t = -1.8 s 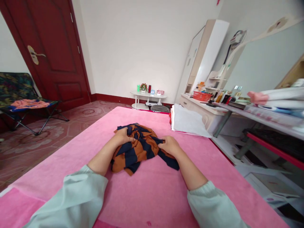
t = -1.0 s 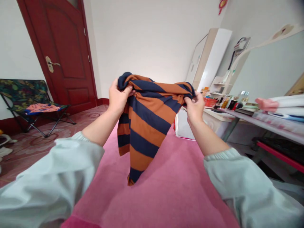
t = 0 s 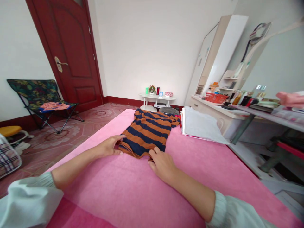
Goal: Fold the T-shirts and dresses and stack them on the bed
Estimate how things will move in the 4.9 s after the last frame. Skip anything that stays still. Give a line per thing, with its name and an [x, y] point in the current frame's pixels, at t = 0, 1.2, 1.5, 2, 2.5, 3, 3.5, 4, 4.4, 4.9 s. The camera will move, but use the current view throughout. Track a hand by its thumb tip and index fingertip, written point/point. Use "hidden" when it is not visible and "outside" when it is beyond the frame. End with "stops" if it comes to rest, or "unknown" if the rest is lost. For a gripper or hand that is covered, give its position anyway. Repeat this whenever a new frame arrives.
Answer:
orange and navy striped T-shirt: [149, 132] [152, 150] [152, 150] [154, 151] [153, 142] [154, 141] [154, 143] [154, 144] [154, 141] [151, 142]
left hand: [122, 152]/[129, 139] [83, 177]/[83, 185] unknown

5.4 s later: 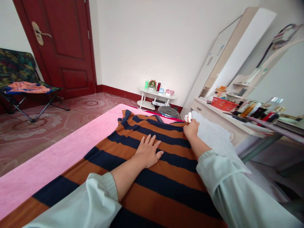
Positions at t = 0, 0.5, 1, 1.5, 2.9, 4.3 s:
orange and navy striped T-shirt: [146, 154] [147, 155] [146, 154] [146, 154] [143, 176] [143, 183]
left hand: [164, 152]/[162, 141] [160, 144]/[158, 138] [134, 120]/[137, 110] [132, 110]/[132, 110] [148, 165]/[145, 149] [145, 170]/[142, 152]
right hand: [187, 126]/[190, 120] [165, 137]/[168, 132] [166, 137]/[168, 133] [166, 138]/[168, 133] [153, 171]/[157, 154] outside

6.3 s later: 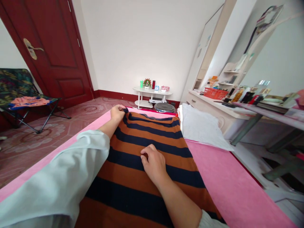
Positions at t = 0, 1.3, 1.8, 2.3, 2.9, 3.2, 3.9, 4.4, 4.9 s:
orange and navy striped T-shirt: [146, 149] [136, 159] [152, 155] [154, 151] [156, 149] [156, 148] [154, 149] [153, 151] [154, 148]
left hand: [128, 114]/[128, 109] outside unknown
right hand: [144, 156]/[142, 154] [136, 128]/[136, 128] [154, 109]/[154, 110] [160, 122]/[165, 118] [168, 126]/[167, 121] [161, 124]/[160, 122] [153, 120]/[149, 116] [140, 118]/[143, 113] [145, 111]/[146, 106]

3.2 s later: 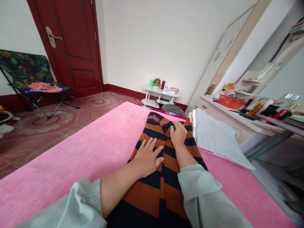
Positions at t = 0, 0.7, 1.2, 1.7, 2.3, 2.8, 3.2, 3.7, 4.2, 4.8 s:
orange and navy striped T-shirt: [164, 153] [164, 154] [162, 155] [164, 152] [166, 153] [165, 156] [164, 170] [164, 170] [164, 170] [164, 176]
left hand: [164, 158]/[164, 147] [154, 146]/[156, 148] [157, 148]/[156, 149] [145, 143]/[145, 137] [153, 146]/[156, 138] [157, 148]/[156, 138] [155, 151]/[155, 140] [135, 197]/[141, 170] outside/[127, 227] outside
right hand: [173, 127]/[172, 125] [164, 122]/[160, 117] [150, 118]/[153, 114] [156, 112]/[158, 106] [173, 126]/[173, 122] [160, 137]/[161, 129] [161, 151]/[163, 141] [165, 190]/[166, 166] outside/[178, 218] outside

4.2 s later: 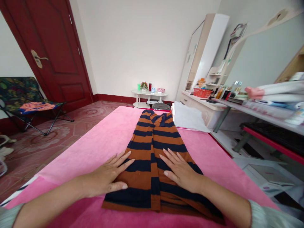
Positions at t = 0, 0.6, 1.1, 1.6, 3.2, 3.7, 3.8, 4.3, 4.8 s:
left hand: [124, 186]/[134, 161] [116, 196]/[119, 192] [116, 195]/[116, 195] [132, 172]/[135, 171] [154, 131]/[155, 127] [155, 124]/[154, 130] [158, 127]/[154, 133] [161, 137]/[158, 138] [160, 132]/[158, 134]
right hand: [165, 172]/[160, 156] [162, 176]/[150, 170] [158, 179]/[142, 176] [159, 183]/[140, 178] unknown

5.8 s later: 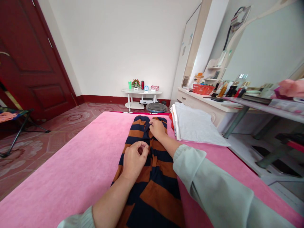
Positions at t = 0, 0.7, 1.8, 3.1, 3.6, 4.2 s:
orange and navy striped T-shirt: [149, 158] [147, 157] [146, 158] [148, 172] [147, 201] [146, 203]
left hand: [146, 145]/[148, 147] [155, 151]/[158, 149] [157, 154]/[153, 163] [148, 150]/[149, 144] [132, 222]/[136, 200] outside
right hand: [150, 126]/[147, 124] [165, 121]/[163, 118] [142, 123]/[138, 121] [155, 183]/[151, 170] unknown

